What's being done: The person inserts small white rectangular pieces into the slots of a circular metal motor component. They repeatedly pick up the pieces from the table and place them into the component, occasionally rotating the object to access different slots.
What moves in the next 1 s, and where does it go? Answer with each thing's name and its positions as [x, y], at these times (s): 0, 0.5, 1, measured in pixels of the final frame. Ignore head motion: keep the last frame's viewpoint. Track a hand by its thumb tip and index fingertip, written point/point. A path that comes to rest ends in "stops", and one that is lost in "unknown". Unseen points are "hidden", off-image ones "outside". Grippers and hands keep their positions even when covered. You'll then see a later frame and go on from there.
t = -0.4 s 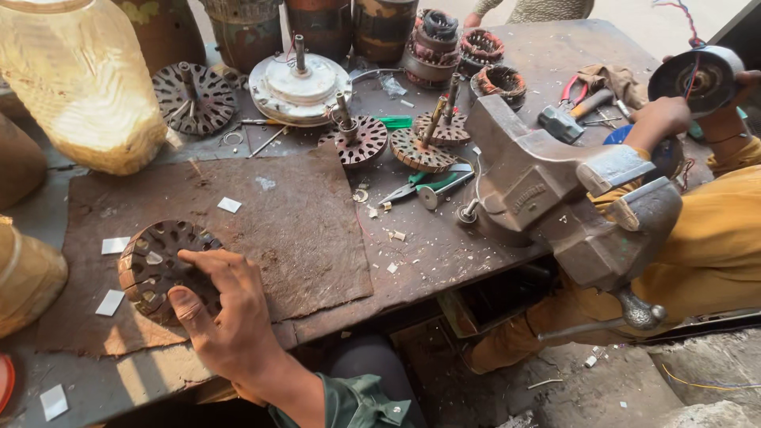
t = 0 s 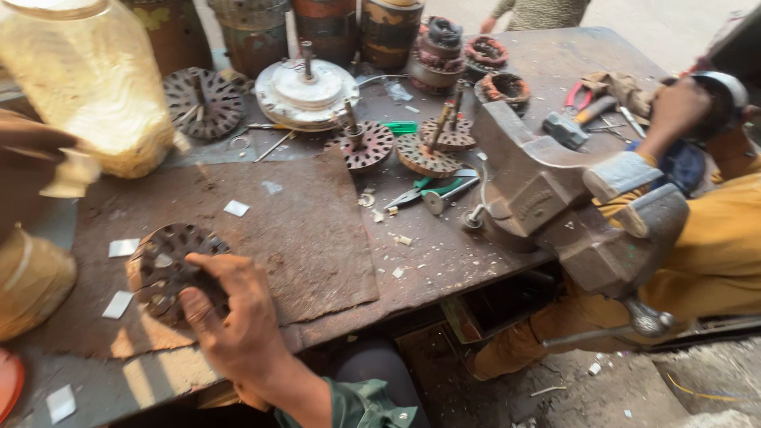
bunch of small white rectangular pieces: [71, 175] [124, 214] [134, 227]
left hand: [83, 172]/[89, 174] [114, 200]/[114, 183] [102, 218]/[108, 213]
right hand: [180, 294]/[195, 256] [176, 293]/[184, 258] [173, 291]/[175, 260]

